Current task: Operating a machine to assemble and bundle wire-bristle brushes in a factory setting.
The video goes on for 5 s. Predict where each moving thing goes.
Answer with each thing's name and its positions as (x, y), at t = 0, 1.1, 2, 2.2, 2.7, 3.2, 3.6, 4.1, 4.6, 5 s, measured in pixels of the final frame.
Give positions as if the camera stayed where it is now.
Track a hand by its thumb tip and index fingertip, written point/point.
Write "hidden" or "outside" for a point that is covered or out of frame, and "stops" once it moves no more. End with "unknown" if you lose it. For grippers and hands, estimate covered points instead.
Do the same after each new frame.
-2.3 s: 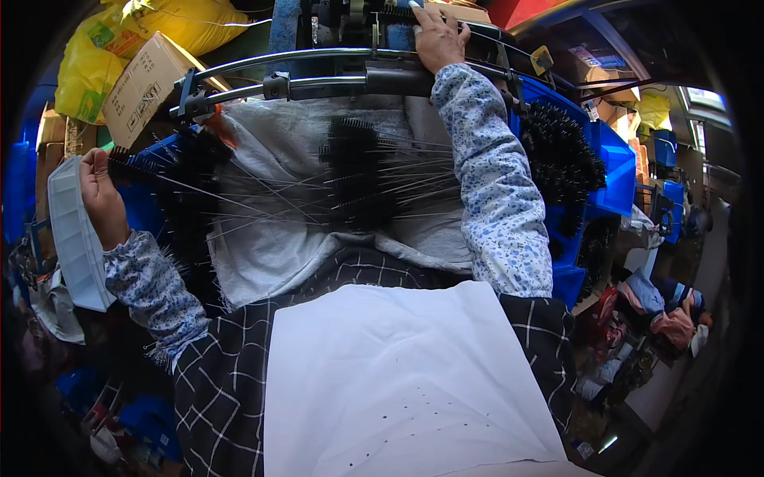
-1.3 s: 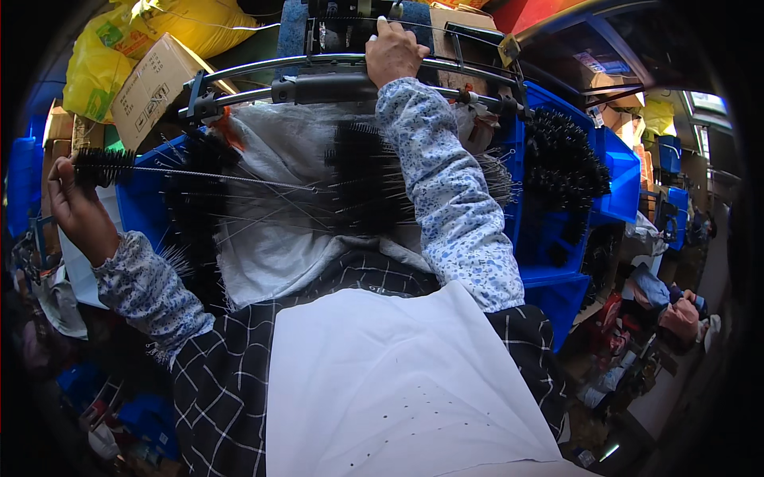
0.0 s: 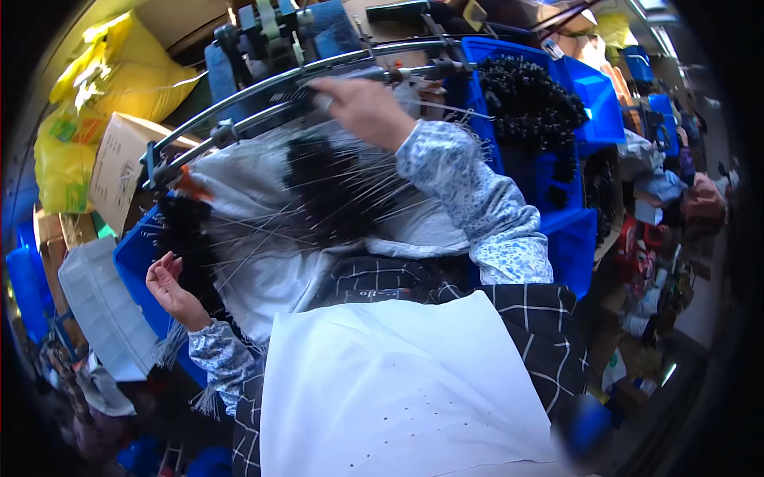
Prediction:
sliding machine carriage with black grip: (328, 93) (341, 83) (301, 93) (273, 112) (353, 79) (330, 88) (330, 88) (330, 88) (333, 89) (318, 91)
black wire-stem brush: (296, 98) (308, 26) (263, 45) (253, 51) (317, 20) hidden hidden hidden hidden hidden
black wire-stem brush: hidden hidden (121, 360) (131, 314) (106, 280) (194, 176) (319, 37) (317, 31) (316, 25) (297, 29)
black wire-stem brush: hidden hidden hidden hidden hidden hidden hidden hidden (110, 261) (87, 277)
left hand: (159, 274)/(161, 264) (206, 313)/(214, 314) (109, 374)/(102, 373) (104, 333)/(103, 320) (81, 303)/(81, 290) (150, 180)/(158, 171) (151, 201)/(153, 198) (168, 200)/(169, 201) (76, 277)/(83, 264) (77, 289)/(60, 290)
right hand: (319, 107)/(313, 93) (337, 26)/(323, 14) (315, 44)/(320, 21) (290, 52)/(294, 31) (357, 19)/(360, 9) (366, 113)/(352, 96) (342, 44)/(337, 33) (338, 36)/(331, 26) (350, 31)/(351, 8) (336, 41)/(340, 20)

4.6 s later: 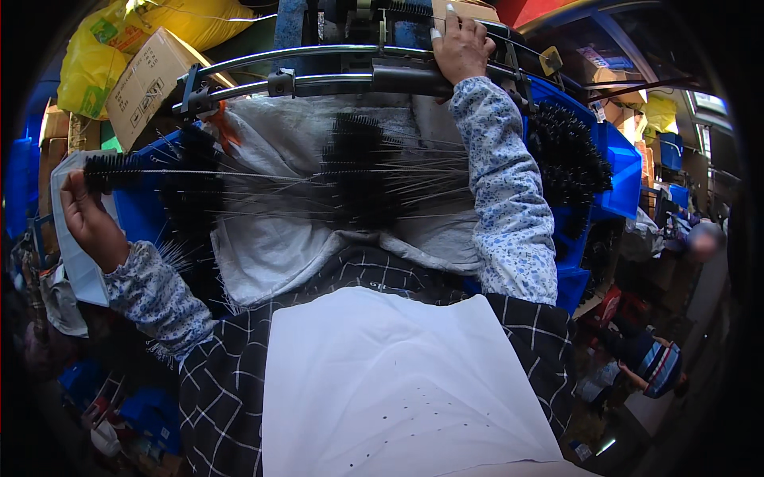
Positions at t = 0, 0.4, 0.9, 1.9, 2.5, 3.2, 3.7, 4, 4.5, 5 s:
sliding machine carriage with black grip: (407, 79) (390, 75) (337, 78) (410, 76) (410, 76) (410, 78) (378, 75) (336, 78) (419, 77) (410, 77)
black wire-stem brush: (409, 12) (390, 7) (345, 8) hidden hidden hidden hidden hidden hidden hidden
black wire-stem brush: (115, 172) (84, 182) (90, 170) (285, 77) (410, 18) (411, 10) (381, 7) (343, 7) (415, 10) hidden
black wire-stem brush: hidden hidden hidden hidden hidden (102, 174) (68, 216) (81, 191) (93, 161) (285, 86)
left hand: (73, 179)/(84, 167) (69, 193)/(50, 188) (70, 180)/(58, 172) (232, 66)/(242, 55) (167, 160)/(168, 161) (63, 184)/(71, 172) (54, 219)/(42, 218) (64, 191)/(50, 189) (64, 171)/(66, 164) (233, 75)/(244, 70)
right hand: (439, 31)/(449, 10) (424, 35)/(435, 17) (383, 24)/(390, 7) (436, 101)/(421, 83) (424, 28)/(426, 16) (442, 39)/(457, 20) (412, 30)/(423, 12) (382, 24)/(390, 7) (459, 23)/(461, 17) (427, 97)/(414, 88)

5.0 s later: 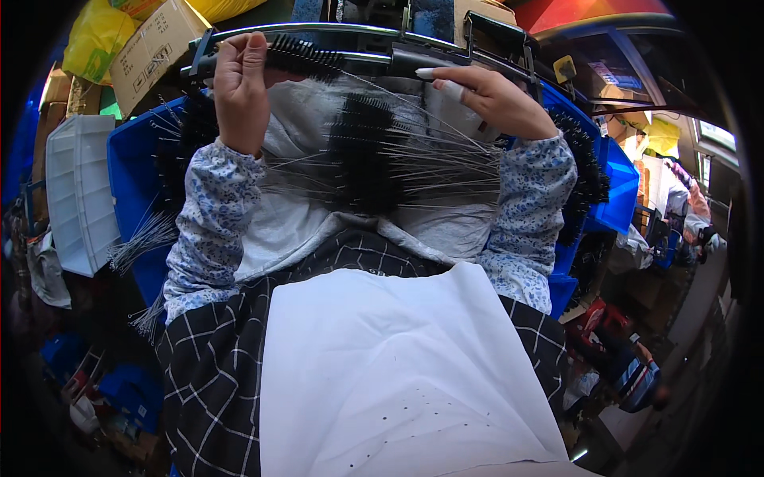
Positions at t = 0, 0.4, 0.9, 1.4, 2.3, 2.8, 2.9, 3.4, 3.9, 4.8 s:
sliding machine carriage with black grip: (426, 61) (426, 61) (426, 61) (429, 68) (353, 60) (426, 66) (430, 66) (423, 66) (423, 66) (409, 64)
black wire-stem brush: (308, 58) (440, 18) (431, 9) (436, 5) outside (431, 3) (432, 3) hidden hidden hidden
black wire-stem brush: hidden hidden hidden (102, 156) (99, 137) (122, 103) (151, 78) (340, 82) (425, 8) (415, 0)
left hand: (258, 40)/(269, 37) (179, 126)/(173, 127) (180, 157)/(177, 162) (64, 164)/(70, 155) (82, 134)/(63, 132) (79, 113)/(87, 100) (104, 84)/(114, 69) (299, 66)/(308, 61) (154, 152)/(154, 158) (41, 178)/(34, 182)
right hand: (444, 88)/(432, 78) (457, 29)/(459, 19) (448, 24)/(448, 12) (469, 32)/(484, 17) (405, 14)/(414, 2) (474, 19)/(479, 16) (483, 21)/(486, 16) (376, 95)/(369, 82) (440, 21)/(442, 8) (447, 30)/(459, 14)

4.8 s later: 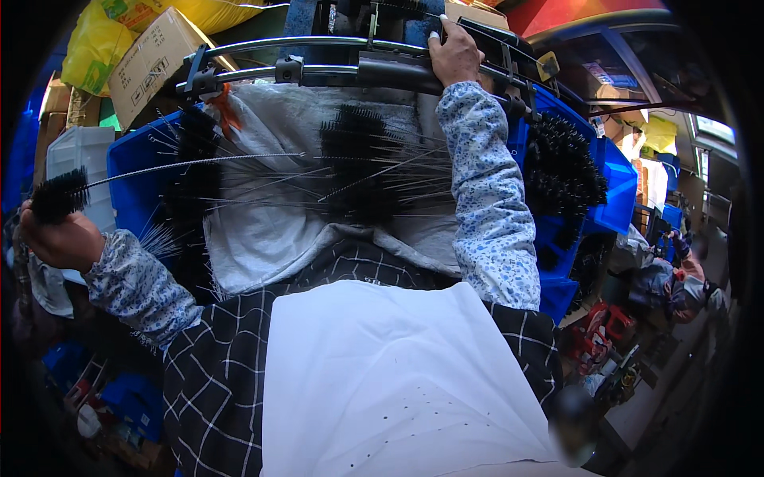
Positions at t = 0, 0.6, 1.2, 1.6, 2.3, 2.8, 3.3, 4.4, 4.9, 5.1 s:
sliding machine carriage with black grip: (396, 73) (342, 72) (426, 73) (413, 74) (413, 74) (413, 74) (409, 75) (340, 73) (419, 73) (429, 79)
black wire-stem brush: (400, 7) (354, 2) (423, 10) hidden hidden hidden hidden hidden hidden hidden
black wire-stem brush: (62, 196) (70, 182) (141, 97) (313, 80) (419, 15) (416, 14) (409, 8) (353, 1) (418, 8) (431, 15)
black wire-stem brush: hidden hidden hidden hidden hidden (148, 168) (91, 190) (67, 195) (99, 158) (208, 92)
left hand: (39, 200)/(33, 204) (51, 178)/(40, 182) (93, 108)/(99, 92) (258, 70)/(272, 67) (179, 175)/(177, 176) (118, 166)/(125, 162) (55, 206)/(59, 192) (54, 199)/(44, 199) (68, 166)/(68, 159) (148, 87)/(159, 75)
right hand: (433, 35)/(445, 19) (391, 24)/(403, 8) (476, 28)/(476, 21) (405, 104)/(391, 85) (433, 31)/(435, 18) (433, 32)/(434, 15) (437, 22)/(424, 8) (384, 25)/(397, 8) (460, 29)/(467, 17) (488, 34)/(488, 26)

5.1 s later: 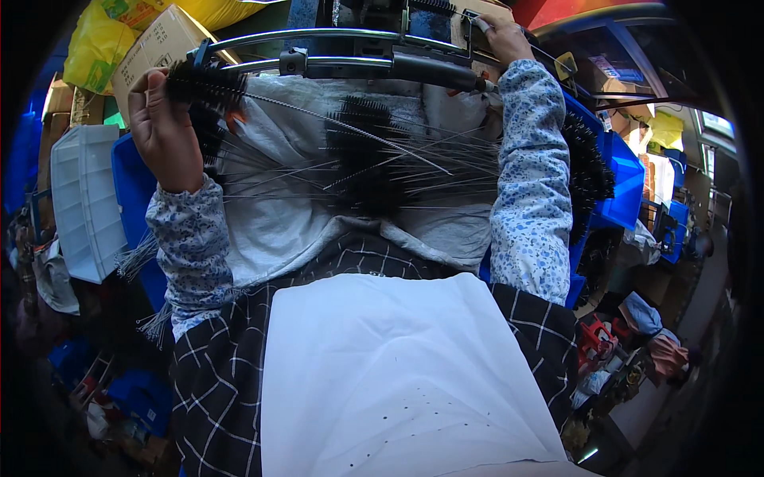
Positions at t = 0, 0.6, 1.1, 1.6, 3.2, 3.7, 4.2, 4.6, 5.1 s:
sliding machine carriage with black grip: (432, 70) (420, 66) (420, 66) (426, 66) (441, 70) (423, 67) (423, 67) (418, 67) (407, 64)
black wire-stem brush: (208, 86) (427, 15) (418, 10) (424, 4) (441, 4) (407, 48) (355, 131) stops
black wire-stem brush: hidden hidden hidden hidden (148, 109) (318, 95) (421, 9) outside outside
black wire-stem brush: hidden hidden hidden hidden hidden hidden hidden (182, 184) (87, 189)
left hand: (147, 83)/(158, 72) (418, 119)/(400, 90) (412, 192)/(399, 161) (195, 165)/(189, 159) (94, 128)/(105, 118) (276, 91)/(281, 82) (179, 195)/(178, 196) (149, 182)/(157, 184) (53, 206)/(59, 195)
right hand: (491, 24)/(491, 17) (445, 31)/(446, 21) (438, 22)/(436, 9) (451, 25)/(468, 5) (490, 24)/(491, 22) (342, 103)/(336, 87) (436, 18)/(438, 7) (446, 13)/outside (444, 28)/(453, 11)

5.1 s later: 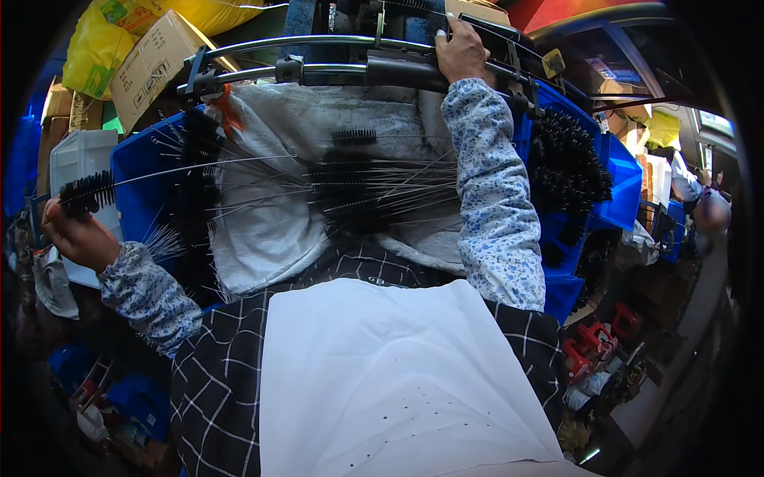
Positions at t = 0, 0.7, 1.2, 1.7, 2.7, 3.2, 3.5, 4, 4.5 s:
sliding machine carriage with black grip: (405, 70) (348, 70) (431, 75) (414, 72) (410, 73) (399, 71) (375, 68) (384, 69) (430, 76)
black wire-stem brush: (409, 5) (357, 4) (428, 7) (407, 39) (352, 137) stops
black wire-stem brush: (88, 193) (88, 191) (122, 133) (310, 95) (410, 5) (401, 5) (378, 1) (389, 2) (431, 13)
black wire-stem brush: hidden hidden hidden hidden (183, 199) (91, 183) (65, 235) (83, 192) (187, 92)
left hand: (54, 210)/(61, 199) (76, 199)/(59, 196) (80, 151)/(85, 141) (271, 87)/(278, 86) (149, 194)/(155, 200) (52, 196)/(57, 183) (50, 248)/(38, 245) (64, 207)/(56, 204) (136, 96)/(146, 84)
right hand: (442, 34)/(451, 17) (394, 21)/(403, 5) (472, 22)/(477, 18) (346, 116)/(340, 101) (438, 19)/(427, 4) (436, 34)/(448, 17) (414, 27)/(424, 11) (422, 30)/(433, 13) (495, 40)/(490, 39)

